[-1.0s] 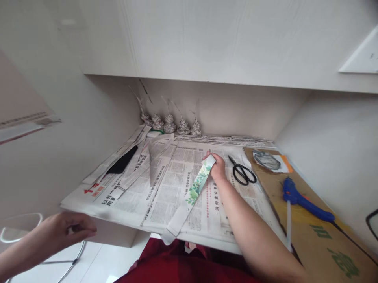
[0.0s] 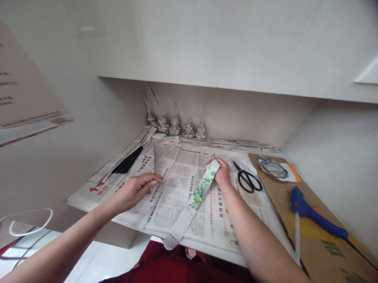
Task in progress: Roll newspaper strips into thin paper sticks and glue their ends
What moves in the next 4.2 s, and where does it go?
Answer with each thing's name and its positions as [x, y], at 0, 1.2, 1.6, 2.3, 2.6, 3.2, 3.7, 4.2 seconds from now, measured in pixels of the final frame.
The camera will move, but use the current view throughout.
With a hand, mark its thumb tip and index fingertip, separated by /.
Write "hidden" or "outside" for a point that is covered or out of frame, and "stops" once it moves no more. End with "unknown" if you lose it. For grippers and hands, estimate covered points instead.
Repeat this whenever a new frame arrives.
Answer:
newspaper strip with green leaf print: [198, 196] [199, 196] [198, 196] [188, 200] [188, 202] [189, 200] [187, 199] [187, 197]
left hand: [156, 184]/[162, 185] [136, 165]/[142, 163] unknown
right hand: [212, 157]/[208, 163] [211, 158]/[207, 164] [211, 158]/[207, 162] [211, 162]/[207, 154] [205, 168]/[202, 156] [223, 160]/[222, 152] [225, 159]/[221, 155] [219, 152]/[220, 153]

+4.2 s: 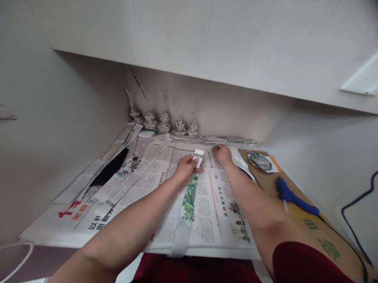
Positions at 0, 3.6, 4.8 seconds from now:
left hand: [200, 159]/[199, 161] [207, 163]/[205, 167] [210, 166]/[207, 166]

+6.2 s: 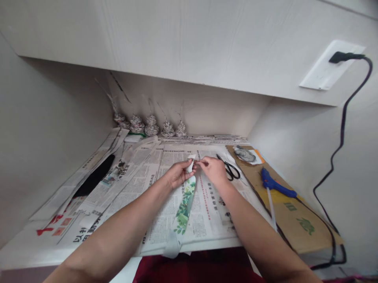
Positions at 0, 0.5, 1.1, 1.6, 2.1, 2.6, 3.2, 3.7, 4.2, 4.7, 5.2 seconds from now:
newspaper strip with green leaf print: [185, 204] [184, 203] [184, 204] [182, 206] [182, 206] [180, 206] [180, 207] [179, 207] [178, 209] [175, 211] [175, 211]
left hand: [192, 160]/[195, 162] [194, 163]/[197, 165] [195, 163]/[197, 165] [199, 164]/[199, 167] [201, 164]/[199, 169] [201, 166]/[198, 170] [201, 167]/[200, 172] [201, 168]/[200, 172] [197, 167]/[196, 171] [196, 172]/[195, 176] [197, 173]/[196, 176]
right hand: [200, 161]/[199, 161] [240, 152]/[244, 153] [236, 150]/[241, 145] [203, 163]/[199, 162] [201, 165]/[197, 167] [200, 166]/[196, 167] [202, 165]/[199, 167] [200, 165]/[199, 166] [203, 160]/[200, 165] [196, 169]/[193, 172] [196, 166]/[195, 170]

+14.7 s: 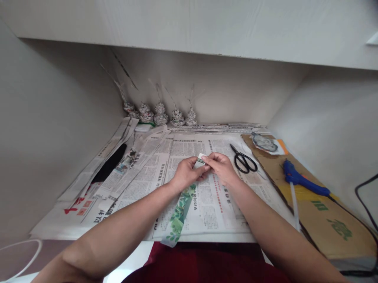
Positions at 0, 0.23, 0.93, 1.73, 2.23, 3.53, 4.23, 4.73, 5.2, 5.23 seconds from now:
left hand: [209, 166]/[206, 167] [208, 165]/[205, 169] [208, 166]/[205, 170] [209, 165]/[207, 172] [208, 165]/[207, 173] [211, 168]/[211, 175] [213, 170]/[213, 179] [215, 173]/[213, 181] stops

